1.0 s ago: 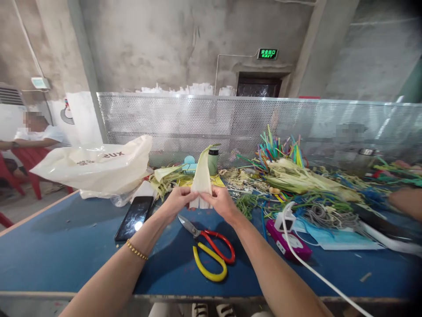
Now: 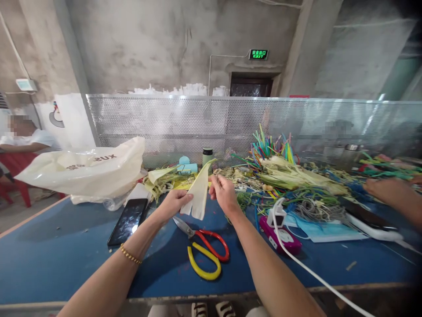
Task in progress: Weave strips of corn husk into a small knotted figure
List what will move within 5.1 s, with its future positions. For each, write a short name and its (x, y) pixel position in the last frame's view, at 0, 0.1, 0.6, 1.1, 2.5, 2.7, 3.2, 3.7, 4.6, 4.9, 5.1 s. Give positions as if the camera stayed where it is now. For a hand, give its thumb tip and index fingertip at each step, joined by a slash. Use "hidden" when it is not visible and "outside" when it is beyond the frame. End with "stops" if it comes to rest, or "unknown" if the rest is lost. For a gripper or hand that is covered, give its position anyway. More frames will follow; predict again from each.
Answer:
pale corn husk leaf: (199, 192) (195, 191) (196, 201) (180, 197) (170, 174) (172, 174) (189, 176) (124, 157) (191, 179) (189, 180) (188, 180)
left hand: (196, 195)/(187, 205) (194, 194)/(186, 204) (191, 200)/(182, 207) (178, 195)/(171, 199) (168, 178)/(163, 186) (169, 178)/(166, 186) (187, 185)/(185, 196) (127, 162)/(121, 175) (195, 191)/(190, 198) (192, 190)/(188, 198) (194, 194)/(192, 197)
right hand: (212, 174)/(209, 183) (219, 172)/(215, 177) (219, 175)/(219, 175) (217, 177)/(215, 174) (235, 181)/(242, 172) (210, 180)/(208, 186) (186, 194)/(186, 196) (217, 193)/(216, 194) (191, 190)/(195, 193) (194, 189)/(195, 196) (192, 192)/(193, 195)

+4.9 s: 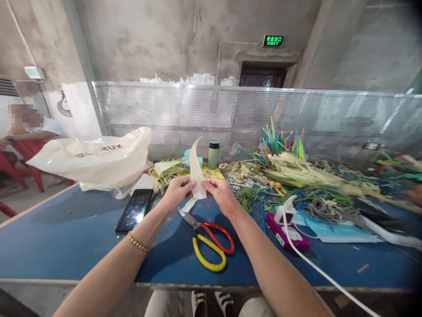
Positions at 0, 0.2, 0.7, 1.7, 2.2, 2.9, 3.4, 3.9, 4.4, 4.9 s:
pale corn husk leaf: (196, 173) (195, 173) (194, 173) (199, 174) (197, 173) (196, 176) (196, 176) (196, 176) (195, 179) (197, 184)
left hand: (199, 183)/(195, 191) (201, 187)/(199, 190) (197, 190)/(198, 192) (202, 192)/(200, 194) stops
right hand: (201, 182)/(202, 189) (199, 185)/(200, 188) (200, 189)/(201, 193) (199, 184)/(205, 188) (201, 186)/(204, 190) (200, 193)/(205, 196) (201, 193)/(204, 197) (203, 194)/(205, 197) (202, 194)/(206, 197) (200, 191)/(201, 193)

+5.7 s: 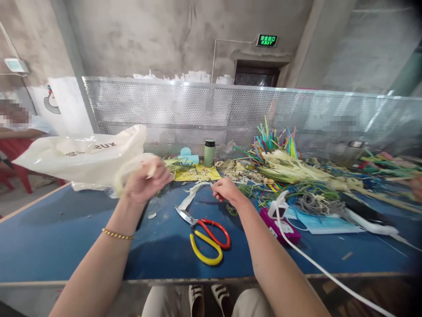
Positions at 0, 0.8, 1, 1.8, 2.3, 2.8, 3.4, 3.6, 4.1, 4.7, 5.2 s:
pale corn husk leaf: (132, 166) (190, 178) (189, 181) (189, 176) (127, 184) (191, 174) (202, 183) (201, 183) (201, 189) (175, 161) (170, 174)
narrow corn husk strip: (194, 191) (206, 212) (206, 212) (206, 212) (206, 212) (206, 212) (206, 212) (206, 212) (206, 212) (206, 212) (211, 195)
left hand: (155, 167)/(155, 169) (200, 190)/(193, 195) (197, 191)/(193, 196) (196, 191)/(190, 195) (124, 169)/(130, 182) (196, 187)/(195, 189) (197, 194)/(199, 197) (200, 193)/(199, 198) (200, 202)/(196, 207) (179, 177)/(183, 176) (176, 178)/(177, 176)
right hand: (212, 190)/(214, 194) (197, 189)/(202, 194) (197, 191)/(201, 194) (199, 191)/(201, 194) (214, 191)/(217, 192) (206, 180)/(209, 187) (190, 187)/(199, 196) (191, 189)/(200, 197) (208, 172)/(210, 178) (206, 198)/(214, 201) (207, 195)/(208, 197)

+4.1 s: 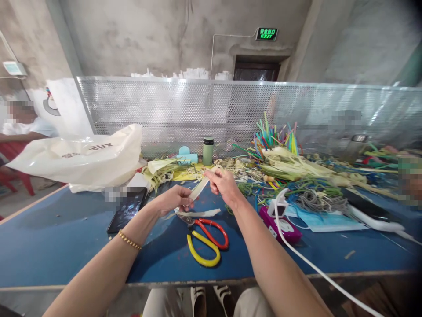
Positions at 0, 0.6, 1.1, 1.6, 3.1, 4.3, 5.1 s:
pale corn husk leaf: (198, 188) (171, 161) (167, 173) (190, 181) (180, 176) stops
narrow corn husk strip: (203, 213) (203, 213) (206, 195) (195, 190) hidden hidden hidden
left hand: (197, 202)/(194, 206) (176, 176)/(180, 175) (173, 177)/(174, 175) (197, 194)/(195, 198) (185, 174)/(188, 177) (188, 175)/(191, 178) (188, 176)/(191, 178)
right hand: (205, 171)/(207, 177) (204, 197)/(212, 200) (204, 194)/(206, 196) (195, 184)/(198, 186) (190, 185)/(191, 193) (191, 187)/(189, 191) (192, 189)/(191, 197)

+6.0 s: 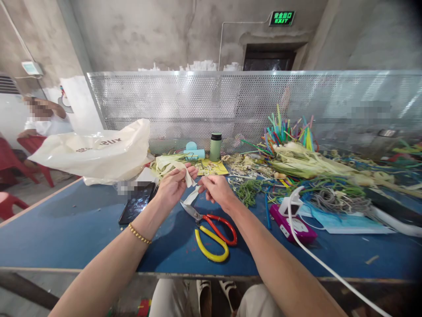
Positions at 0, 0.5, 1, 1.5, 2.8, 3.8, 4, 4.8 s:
pale corn husk leaf: (186, 173) (188, 174) (187, 178) (197, 186) (199, 189) (199, 192) (196, 195) (194, 194)
left hand: (187, 169)/(190, 164) (197, 170)/(198, 167) (187, 163)/(193, 164) (207, 184)/(203, 192) (207, 190)/(209, 193) (201, 174)/(209, 183) (199, 174)/(208, 181) (208, 181)/(212, 191)
right hand: (202, 177)/(199, 185) (197, 184)/(195, 194) (192, 189)/(194, 199) (202, 178)/(207, 185) (202, 174)/(203, 177) (202, 174)/(201, 177) (200, 176)/(200, 180) (204, 174)/(207, 181)

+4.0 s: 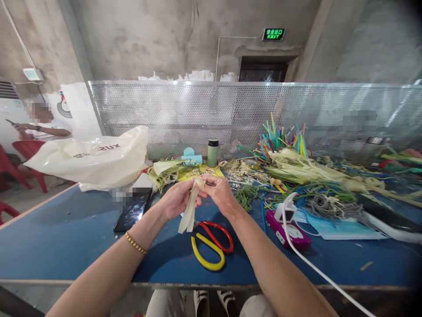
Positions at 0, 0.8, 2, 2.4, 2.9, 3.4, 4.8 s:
pale corn husk leaf: (192, 201) (190, 200) (174, 191) (173, 192) (176, 191) stops
left hand: (196, 180)/(204, 187) (204, 187)/(208, 197) (178, 166)/(179, 169) (178, 164)/(181, 170) (180, 165)/(182, 170) stops
right hand: (196, 182)/(196, 186) (200, 180)/(203, 187) (176, 204)/(183, 213) (172, 202)/(181, 213) (176, 205)/(187, 213) (176, 207)/(182, 217) (178, 209)/(184, 216)

